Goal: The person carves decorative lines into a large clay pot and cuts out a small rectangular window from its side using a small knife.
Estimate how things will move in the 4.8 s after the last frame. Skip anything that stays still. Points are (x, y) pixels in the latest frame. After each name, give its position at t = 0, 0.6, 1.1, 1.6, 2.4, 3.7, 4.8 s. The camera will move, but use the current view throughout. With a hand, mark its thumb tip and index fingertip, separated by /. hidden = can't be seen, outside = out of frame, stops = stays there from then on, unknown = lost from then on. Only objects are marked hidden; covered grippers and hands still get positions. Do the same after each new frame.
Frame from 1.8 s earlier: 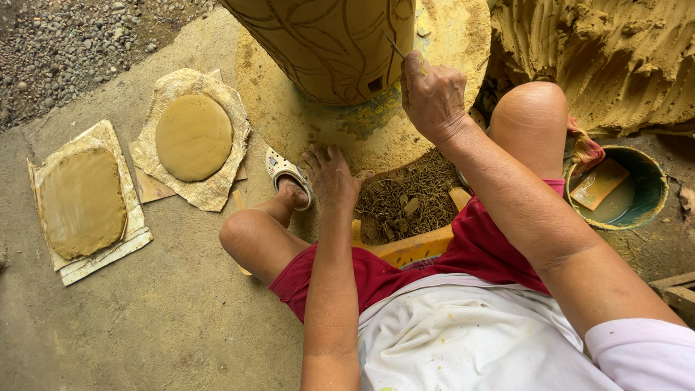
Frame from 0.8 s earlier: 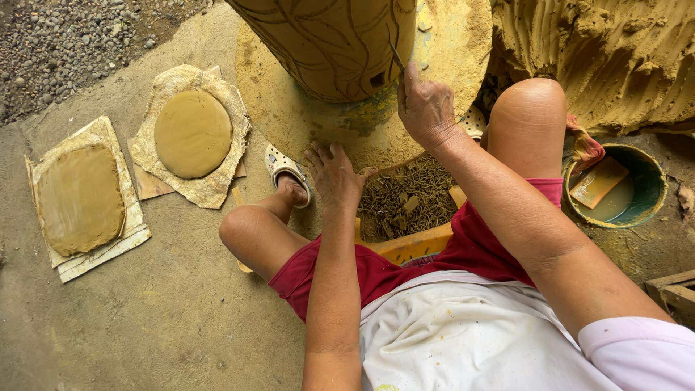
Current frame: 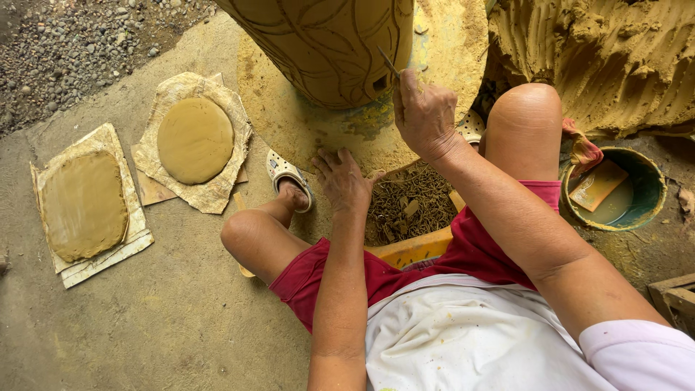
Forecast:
small knife: (393, 68) (392, 67) (393, 67) (392, 71) (390, 80) (409, 74) (404, 78)
left hand: (384, 176)/(339, 150) (385, 176)/(339, 148) (383, 177)/(339, 147) (385, 176)/(339, 149) (385, 178)/(342, 150) (372, 175)/(338, 152) (349, 96)/(267, 53)
right hand: (398, 83)/(405, 70) (394, 76)/(402, 80) (394, 73)/(401, 78) (396, 83)/(403, 85) (392, 93)/(398, 95) (417, 74)/(412, 86) (409, 78)/(408, 92)

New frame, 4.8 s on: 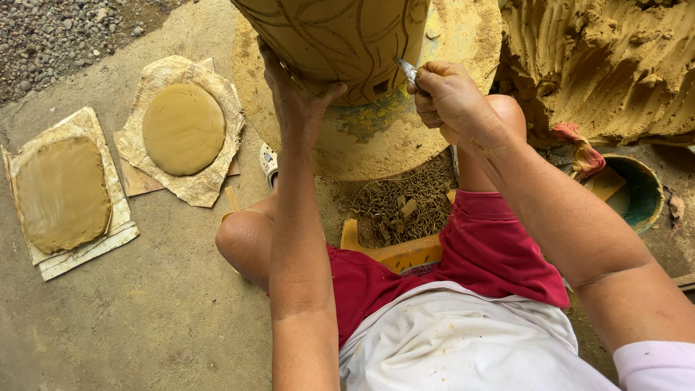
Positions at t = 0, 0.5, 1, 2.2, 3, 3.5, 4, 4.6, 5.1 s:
small knife: (410, 73) (404, 68) (399, 68) (393, 74) (410, 56) (408, 55) (404, 51) (395, 46) (390, 52)
left hand: (350, 88)/(262, 39) (355, 90)/(266, 39) (358, 82)/(261, 39) (358, 83)/(265, 40) (352, 76)/(256, 31) (353, 76)/(258, 32) (354, 77)/(253, 35) (354, 74)/(257, 34) (351, 68)/(251, 30)
right hand: (417, 73)/(414, 88) (402, 63)/(404, 86) (405, 72)/(401, 90) (396, 67)/(391, 85) (417, 59)/(411, 79) (418, 56)/(411, 77) (411, 46)/(407, 70) (397, 40)/(395, 67) (391, 41)/(383, 61)

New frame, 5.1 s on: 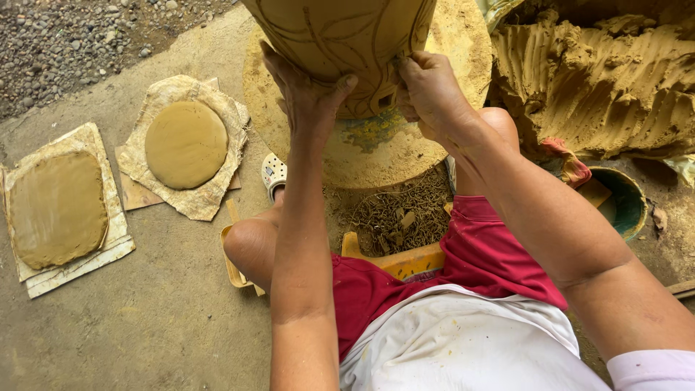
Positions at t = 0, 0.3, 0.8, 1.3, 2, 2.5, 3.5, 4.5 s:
small knife: (399, 64) (402, 63) (403, 67) (400, 68) (421, 67) (417, 65) (411, 54) (412, 58)
left hand: (359, 80)/(265, 42) (360, 76)/(258, 28) (362, 74)/(259, 30) (362, 74)/(262, 29) (358, 75)/(260, 28) (356, 76)/(260, 31) (355, 75)/(254, 35) (358, 78)/(262, 41)
right hand: (399, 54)/(392, 73) (404, 55)/(401, 78) (403, 60)/(404, 83) (406, 68)/(404, 88) (428, 81)/(436, 82) (424, 81)/(433, 77) (430, 68)/(431, 58) (433, 75)/(433, 66)

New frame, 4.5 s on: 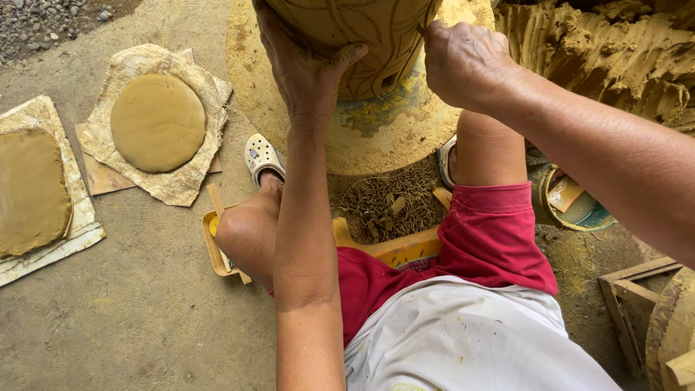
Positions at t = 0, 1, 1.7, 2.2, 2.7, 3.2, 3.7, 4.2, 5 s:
small knife: (424, 33) (422, 42) (430, 46) (424, 42) (421, 46) (414, 48) (427, 58) (414, 53) (419, 46)
left hand: (366, 52)/(261, 0) (366, 52)/(259, 2) (365, 50)/outside (365, 48)/(260, 2) (369, 56)/(260, 5) (364, 52)/(253, 5) (367, 53)/(254, 3) (369, 54)/(254, 6) (371, 51)/(261, 15)
right hand: (445, 53)/(444, 43) (439, 58)/(443, 52) (442, 61)/(450, 61) (439, 60)/(442, 56) (437, 62)/(436, 49) (431, 59)/(429, 59) (442, 77)/(450, 88) (421, 65)/(433, 73) (425, 59)/(436, 68)

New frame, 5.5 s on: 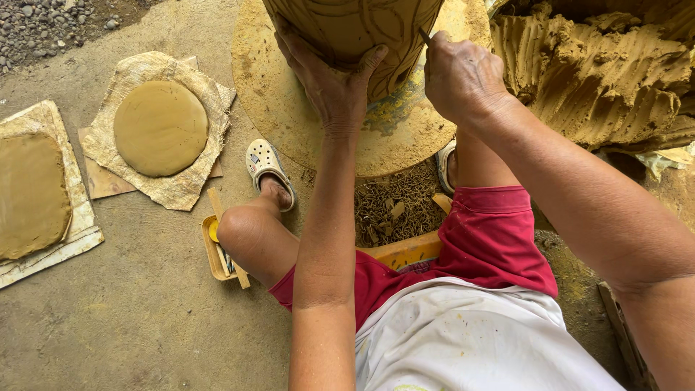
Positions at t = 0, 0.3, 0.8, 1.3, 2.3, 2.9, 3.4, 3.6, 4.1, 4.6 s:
small knife: (427, 39) (425, 36) (421, 36) (419, 44) (450, 28) (431, 27) (436, 133) (449, 121) (450, 138) (443, 149)
small rectangular clay piece: hidden hidden hidden hidden (420, 36) (425, 27) (434, 141) (430, 171) stops
left hand: (383, 52)/(279, 26) (382, 51)/(280, 30) (385, 49)/(281, 28) (384, 49)/(283, 27) (372, 52)/(280, 16) (366, 56)/(280, 16) (370, 122)/(356, 107) (397, 122)/(385, 109) (411, 122)/(381, 71) (437, 150)/(435, 137)
right hand: (438, 56)/(446, 57) (433, 56)/(442, 56) (431, 52)/(438, 54) (433, 56)/(434, 58) (470, 24)/(471, 29) (462, 22)/(455, 15) (454, 122)/(448, 121) (458, 132)/(460, 126) (456, 146)/(464, 141) (451, 162)/(446, 153)

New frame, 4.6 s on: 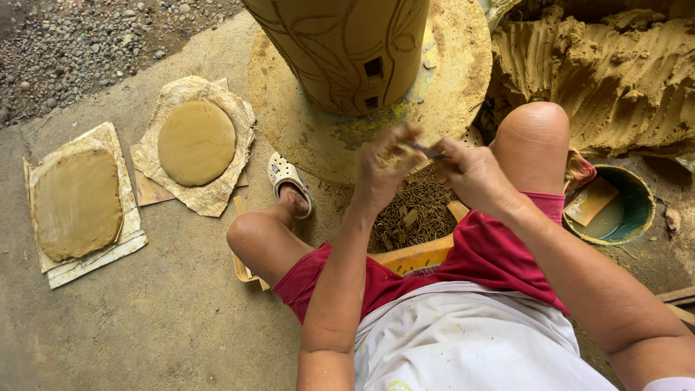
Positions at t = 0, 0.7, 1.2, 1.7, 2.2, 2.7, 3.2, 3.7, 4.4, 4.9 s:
small knife: (431, 153) (453, 142) (454, 142) (451, 143) (453, 103) (428, 49) (465, 63) (431, 148) (430, 141) (436, 145)
left hand: (422, 154)/(419, 141) (371, 185)/(337, 154) (396, 191)/(384, 186) (354, 179)/(325, 163) (350, 181)/(331, 169) (353, 181)/(314, 162) (346, 179)/(316, 166) (304, 171)/(297, 170) (269, 196)/(267, 194) (188, 256)/(185, 253)
right hand: (439, 165)/(435, 157) (464, 150)/(457, 151) (464, 154)/(459, 150) (452, 152)/(447, 160) (455, 115)/(454, 122) (434, 63)/(436, 73) (474, 73)/(476, 90) (438, 150)/(431, 143) (442, 145)/(435, 135) (453, 154)/(448, 142)

